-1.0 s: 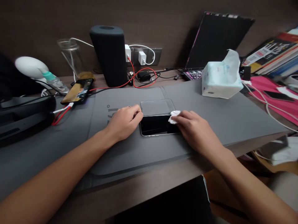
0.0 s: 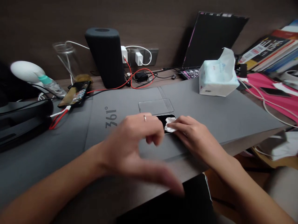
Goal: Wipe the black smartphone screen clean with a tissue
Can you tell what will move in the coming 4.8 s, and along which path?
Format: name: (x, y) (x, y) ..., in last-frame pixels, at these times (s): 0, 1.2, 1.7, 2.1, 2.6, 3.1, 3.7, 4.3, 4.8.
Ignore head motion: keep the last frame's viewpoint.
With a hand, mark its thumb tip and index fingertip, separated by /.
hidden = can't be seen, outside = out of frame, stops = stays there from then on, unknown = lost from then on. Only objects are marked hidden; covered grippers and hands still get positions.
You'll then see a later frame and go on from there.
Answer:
crumpled white tissue: (170, 124) (175, 123) (175, 120) (173, 124) (158, 118) (170, 127) (141, 128) (199, 103) (207, 106)
left hand: (172, 144)/(151, 140) (170, 153)/(167, 182) (177, 146)/(182, 155) unknown
right hand: (173, 129)/(164, 128) (178, 129)/(169, 127) (178, 129)/(169, 128) (177, 130)/(169, 127) (162, 121)/(155, 122) (177, 133)/(166, 131) (147, 133)/(141, 133) (200, 113)/(193, 100) (163, 110)/(160, 95)

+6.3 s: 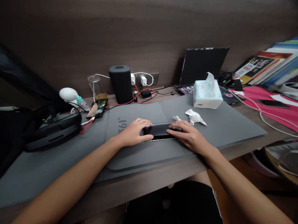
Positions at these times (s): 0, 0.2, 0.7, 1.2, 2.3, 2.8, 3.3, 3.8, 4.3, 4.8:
crumpled white tissue: (196, 117) (196, 117) (193, 116) hidden (172, 112) stops
crumpled white tissue: (177, 118) (177, 118) (170, 114) (166, 111) (158, 107) stops
left hand: (153, 136)/(154, 127) (152, 135)/(152, 126) (151, 135)/(151, 126) (152, 138)/(151, 127) (150, 139)/(149, 130) (150, 139)/(149, 130) (150, 140)/(148, 130) (152, 140)/(150, 129) stops
right hand: (177, 134)/(166, 132) (177, 133)/(170, 124) (197, 117)/(193, 114) (166, 113)/(164, 108) (172, 136)/(167, 126) (173, 137)/(167, 126) (172, 138)/(168, 126) (174, 138)/(168, 124) stops

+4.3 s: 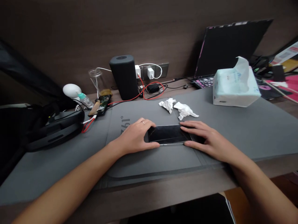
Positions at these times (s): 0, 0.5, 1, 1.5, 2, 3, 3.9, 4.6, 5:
crumpled white tissue: (185, 111) (185, 111) (185, 111) (185, 111) (183, 109) (159, 130) (152, 131) (166, 129) (156, 131)
clear glass screen protector: (169, 134) (169, 135) (168, 135) (169, 135) (170, 135) (162, 136) (169, 134) (164, 134) (165, 135)
black smartphone: (169, 135) (169, 135) (168, 135) (169, 136) (170, 136) (162, 137) (169, 135) (164, 135) (165, 135)
right hand: (187, 142)/(179, 128) (187, 141)/(179, 127) (186, 144)/(180, 123) (187, 143)/(180, 125) (187, 108)/(182, 109) (157, 135)/(158, 139) (155, 135)/(156, 139) (168, 133)/(170, 138) (158, 134)/(161, 139)

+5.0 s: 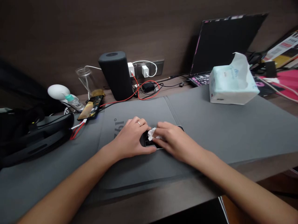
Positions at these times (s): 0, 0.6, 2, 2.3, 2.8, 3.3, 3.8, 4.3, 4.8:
crumpled white tissue: (152, 134) (161, 132) (170, 134) (169, 135) (169, 135) (178, 134) (165, 136) (163, 137) (164, 134)
right hand: (155, 137)/(158, 142) (163, 135)/(165, 141) (175, 141)/(170, 140) (173, 143)/(167, 141) (178, 141)/(171, 138) (183, 142)/(175, 139) (169, 142)/(162, 140) (169, 142)/(160, 141) (171, 139)/(164, 139)

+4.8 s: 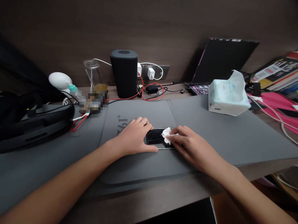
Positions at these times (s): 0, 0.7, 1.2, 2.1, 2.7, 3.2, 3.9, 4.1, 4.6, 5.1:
crumpled white tissue: (167, 135) (173, 135) (174, 133) (160, 134) (170, 136) (177, 137) (166, 141) (172, 135) (163, 137) (160, 140)
right hand: (173, 141)/(165, 141) (178, 140)/(171, 140) (179, 138)/(173, 138) (164, 139)/(161, 141) (174, 142)/(169, 142) (182, 143)/(175, 141) (172, 149)/(164, 144) (177, 142)/(170, 139) (169, 143)/(163, 143) (166, 145)/(160, 145)

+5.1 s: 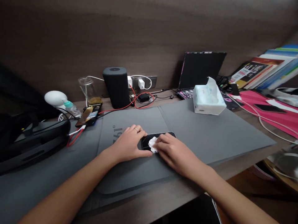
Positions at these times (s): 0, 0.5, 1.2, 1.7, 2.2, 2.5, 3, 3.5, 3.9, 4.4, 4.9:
crumpled white tissue: (153, 144) (154, 143) (174, 138) (150, 144) (146, 142) (163, 138) (156, 143) (153, 146) (146, 150) (158, 148) (167, 140)
left hand: (153, 154)/(147, 139) (153, 153)/(147, 139) (152, 153)/(147, 138) (151, 154)/(147, 138) (151, 153)/(145, 139) (152, 155)/(146, 138) (151, 157)/(147, 138) (146, 154)/(147, 137) (145, 153)/(147, 138) (145, 153)/(147, 138) (149, 154)/(147, 137)
right hand: (159, 148)/(154, 149) (160, 147)/(156, 147) (178, 143)/(172, 142) (154, 149)/(151, 149) (149, 147)/(146, 147) (168, 143)/(164, 144) (162, 149)/(156, 148) (159, 153)/(153, 153) (152, 156)/(148, 155) (163, 154)/(159, 154) (171, 145)/(167, 147)

